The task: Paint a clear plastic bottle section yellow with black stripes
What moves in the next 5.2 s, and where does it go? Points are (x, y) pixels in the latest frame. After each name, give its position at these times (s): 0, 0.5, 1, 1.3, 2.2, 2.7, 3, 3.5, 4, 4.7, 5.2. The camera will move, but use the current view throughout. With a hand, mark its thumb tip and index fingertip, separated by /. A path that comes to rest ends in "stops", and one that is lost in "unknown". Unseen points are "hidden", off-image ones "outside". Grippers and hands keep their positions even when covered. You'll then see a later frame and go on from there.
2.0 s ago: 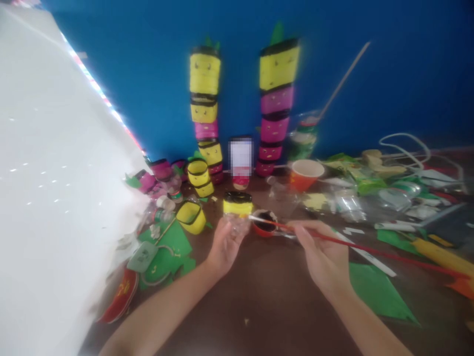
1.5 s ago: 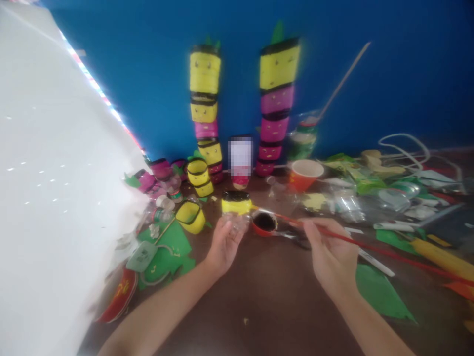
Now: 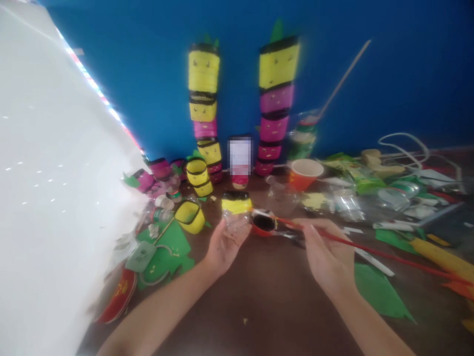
left hand: (225, 216)/(235, 210) (221, 215)/(238, 215) (222, 216)/(238, 216) (222, 216)/(237, 216) (222, 216)/(237, 216) (224, 216)/(240, 216) stops
right hand: (304, 225)/(298, 224) (302, 225)/(295, 224) (302, 224)/(296, 224) (295, 225)/(292, 225) (295, 221)/(292, 227) (297, 224)/(293, 224) (302, 225)/(296, 223) (304, 223)/(299, 223) (303, 223)/(298, 224) stops

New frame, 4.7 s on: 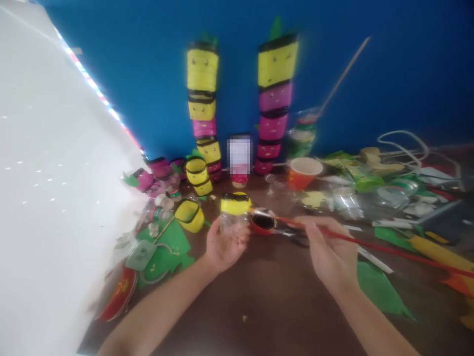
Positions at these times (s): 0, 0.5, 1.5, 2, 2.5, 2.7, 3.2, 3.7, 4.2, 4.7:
long red paintbrush: (353, 240) (351, 242) (351, 233) (357, 232) (352, 232) (355, 231) (339, 226) (347, 233) (355, 241) (357, 239)
left hand: (224, 215)/(241, 215) (224, 216)/(241, 218) (223, 216)/(240, 218) (224, 216)/(240, 218) (225, 216)/(242, 218) (226, 216)/(243, 217) (227, 216)/(241, 213) (237, 226)/(241, 216) stops
right hand: (305, 223)/(298, 222) (302, 225)/(295, 225) (307, 218)/(300, 223) (312, 217)/(307, 222) (307, 218)/(300, 223) (308, 216)/(304, 221) (319, 215)/(318, 218) unknown

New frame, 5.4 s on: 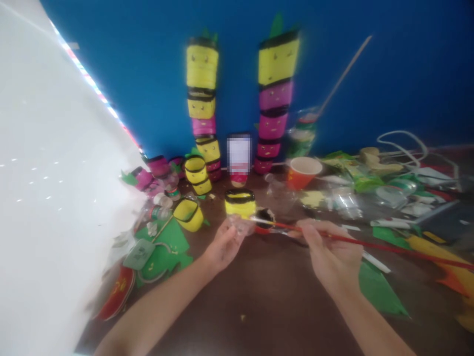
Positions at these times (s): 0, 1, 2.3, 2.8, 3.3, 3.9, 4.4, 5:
long red paintbrush: (355, 241) (347, 246) (347, 242) (351, 238) (355, 234) (349, 230) (344, 250) (338, 249)
left hand: (235, 225)/(241, 215) (239, 228)/(236, 219) (238, 227)/(241, 217) (238, 227)/(242, 216) (227, 219)/(242, 213) (226, 218)/(241, 216) (240, 225)/(224, 224) (243, 227)/(226, 224)

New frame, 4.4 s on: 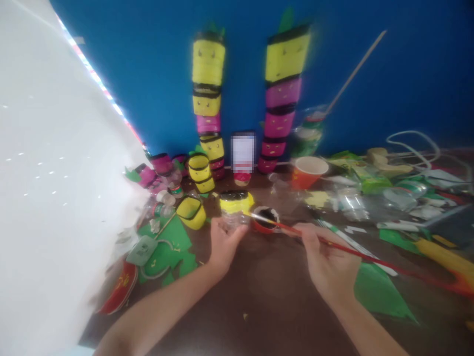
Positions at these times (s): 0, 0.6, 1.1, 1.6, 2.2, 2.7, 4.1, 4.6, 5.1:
long red paintbrush: (353, 252) (347, 251) (351, 242) (349, 243) (347, 243) (349, 243) (349, 239) stops
left hand: (244, 224)/(228, 223) (247, 226)/(229, 223) (246, 225)/(232, 223) (248, 227)/(231, 223) (249, 226)/(232, 223) (247, 226)/(231, 222) (243, 225)/(233, 223) (241, 224)/(235, 220) (226, 213)/(239, 213)

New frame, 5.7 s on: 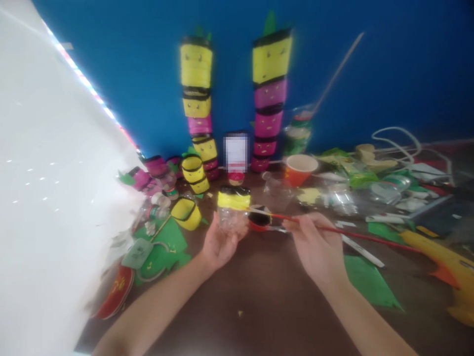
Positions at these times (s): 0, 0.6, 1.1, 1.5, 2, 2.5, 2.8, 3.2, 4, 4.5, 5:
clear bottle section with yellow band and black rim: (233, 208) (232, 207) (226, 211) (223, 216) (221, 219) stops
left hand: (218, 207)/(236, 210) (220, 209)/(236, 209) (227, 219)/(244, 216) (230, 221)/(239, 224) (234, 225)/(239, 234) (235, 226)/(240, 236) (235, 226)/(241, 236) (235, 226)/(242, 236) (237, 228)/(242, 240) stops
right hand: (299, 215)/(300, 222) (300, 211)/(297, 219) (306, 214)/(302, 220) (287, 220)/(284, 227) (294, 217)/(291, 224) (295, 219)/(291, 227) (299, 217)/(293, 222) (296, 220)/(290, 225) (292, 223)/(287, 228) (296, 224)/(289, 227) (296, 218)/(291, 221)

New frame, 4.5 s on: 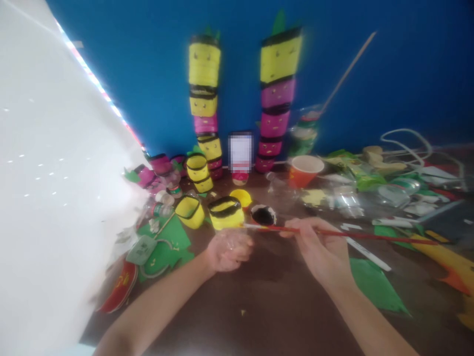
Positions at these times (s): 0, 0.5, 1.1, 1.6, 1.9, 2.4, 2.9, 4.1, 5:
long red paintbrush: (341, 234) (343, 230) (344, 232) (349, 231) (334, 233) (330, 229) (335, 230) (330, 232) (334, 230)
left hand: (242, 230)/(247, 243) (240, 228)/(247, 241) (240, 229)/(247, 242) (239, 227)/(246, 239) (240, 228)/(246, 241) (240, 229)/(246, 243) (240, 228)/(246, 241) (234, 223)/(242, 229) (234, 222)/(243, 226)
right hand: (302, 224)/(295, 228) (302, 219)/(296, 222) (305, 220)/(299, 224) (306, 217)/(300, 221) (301, 222)/(298, 226) (302, 219)/(294, 224) (297, 220)/(291, 224) (293, 219)/(286, 226) (298, 216)/(290, 224)

